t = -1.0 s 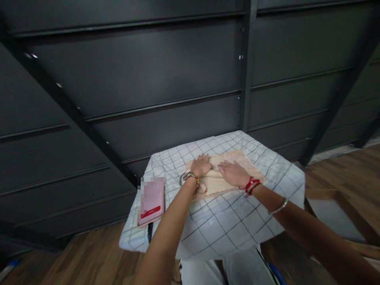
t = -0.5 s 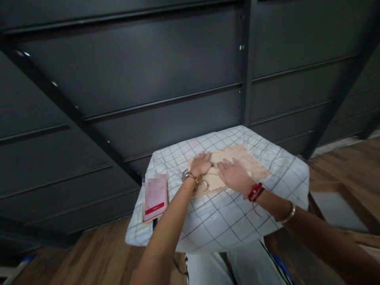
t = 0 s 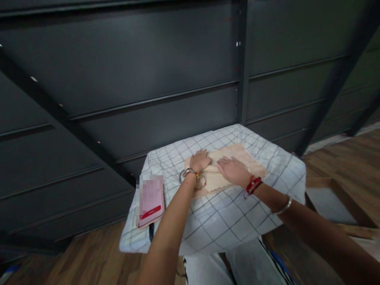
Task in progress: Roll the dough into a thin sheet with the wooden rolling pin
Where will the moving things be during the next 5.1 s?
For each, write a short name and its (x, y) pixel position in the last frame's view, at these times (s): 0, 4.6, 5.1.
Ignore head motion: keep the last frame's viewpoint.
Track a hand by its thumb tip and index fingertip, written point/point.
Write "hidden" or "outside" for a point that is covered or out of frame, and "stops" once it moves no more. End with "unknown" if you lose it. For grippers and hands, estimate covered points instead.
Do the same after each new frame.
right hand: (218, 166)/(219, 166) (221, 175)/(218, 170) (223, 177)/(218, 171)

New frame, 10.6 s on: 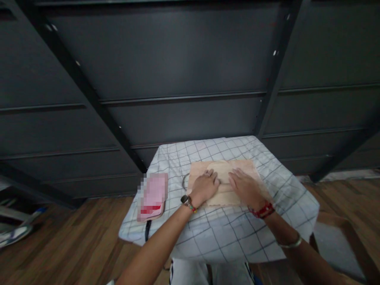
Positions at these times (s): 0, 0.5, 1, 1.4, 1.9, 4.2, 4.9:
wooden rolling pin: (224, 188) (230, 198) (221, 190) (213, 190) (210, 190) (203, 167) (208, 171)
left hand: (218, 179)/(217, 176) (224, 202)/(221, 189) (212, 189)/(209, 180) (201, 192)/(195, 178) (195, 189)/(192, 175) (198, 171)/(195, 166) (198, 162)/(196, 163)
right hand: (231, 180)/(229, 177) (235, 202)/(235, 190) (229, 192)/(227, 186) (219, 188)/(214, 181) (212, 178)/(206, 171) (206, 162)/(205, 160) (210, 164)/(211, 161)

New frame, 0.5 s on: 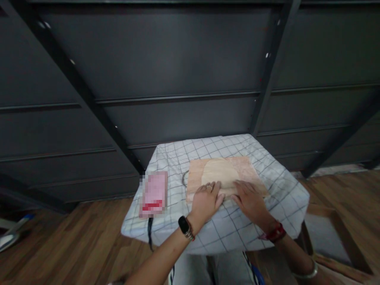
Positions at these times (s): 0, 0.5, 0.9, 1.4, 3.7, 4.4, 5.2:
wooden rolling pin: (229, 192) (220, 186) (212, 186) (209, 185) (202, 165) (207, 168) (209, 173)
left hand: (223, 196)/(220, 185) (211, 185)/(208, 176) (201, 187)/(195, 175) (195, 185)/(192, 172) (197, 168)/(194, 164) (197, 160)/(195, 161) (202, 172)/(200, 165)
right hand: (234, 195)/(233, 185) (227, 187)/(226, 182) (218, 183)/(213, 177) (211, 174)/(205, 168) (204, 160)/(204, 157) (208, 162)/(209, 158) (214, 171)/(211, 165)

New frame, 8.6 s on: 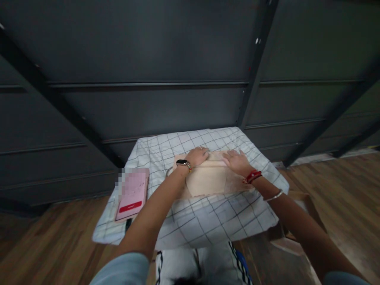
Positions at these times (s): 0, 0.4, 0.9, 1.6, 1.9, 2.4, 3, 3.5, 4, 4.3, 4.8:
wooden rolling pin: (216, 164) (208, 168) (229, 135) (224, 139) (220, 139) (218, 136) (223, 129) (216, 131) (210, 132) (216, 132) (216, 129)
left hand: (208, 153)/(209, 152) (201, 168)/(203, 161) (192, 161)/(190, 152) (203, 169)/(204, 161) (203, 169)/(204, 161) (203, 169)/(203, 161) (198, 165)/(196, 157) (191, 163)/(188, 157) (191, 162)/(187, 156) (194, 163)/(191, 156) (206, 168)/(211, 165)
right hand: (224, 160)/(224, 156) (219, 171)/(214, 165) (218, 143)/(222, 139) (214, 147)/(218, 147) (212, 147)/(215, 147) (211, 143)/(214, 143) (210, 142)/(214, 142) unknown

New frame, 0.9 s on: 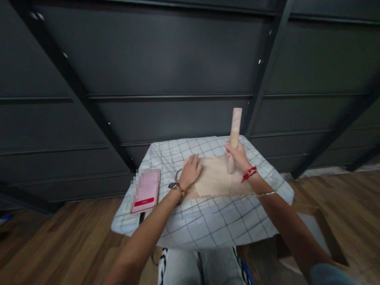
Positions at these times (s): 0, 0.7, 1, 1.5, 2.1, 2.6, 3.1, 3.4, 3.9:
wooden rolling pin: (234, 140) (229, 144) (226, 144) (224, 141) (229, 135) (223, 137) (217, 138) (222, 138) (223, 136)
left hand: (200, 164)/(198, 156) (210, 172)/(210, 165) (209, 172)/(210, 165) (209, 172)/(210, 165) (205, 169)/(203, 161) (198, 166)/(196, 160) (199, 165)/(195, 160) (201, 166)/(199, 160) (212, 171)/(217, 169)
right hand: (224, 147)/(228, 144) (220, 151)/(224, 151) (218, 151)/(221, 151) (218, 148)/(220, 148) (217, 147)/(220, 147) unknown

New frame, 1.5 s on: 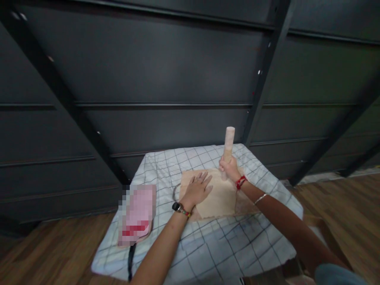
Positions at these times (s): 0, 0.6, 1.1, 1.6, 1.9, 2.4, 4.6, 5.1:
wooden rolling pin: (227, 153) (233, 147) (226, 148) (219, 149) (225, 150) (225, 146) hidden hidden
left hand: (212, 187)/(212, 178) (207, 183)/(204, 174) (200, 180)/(197, 173) (200, 179)/(195, 173) (202, 180)/(200, 172) (216, 186)/(220, 183) stops

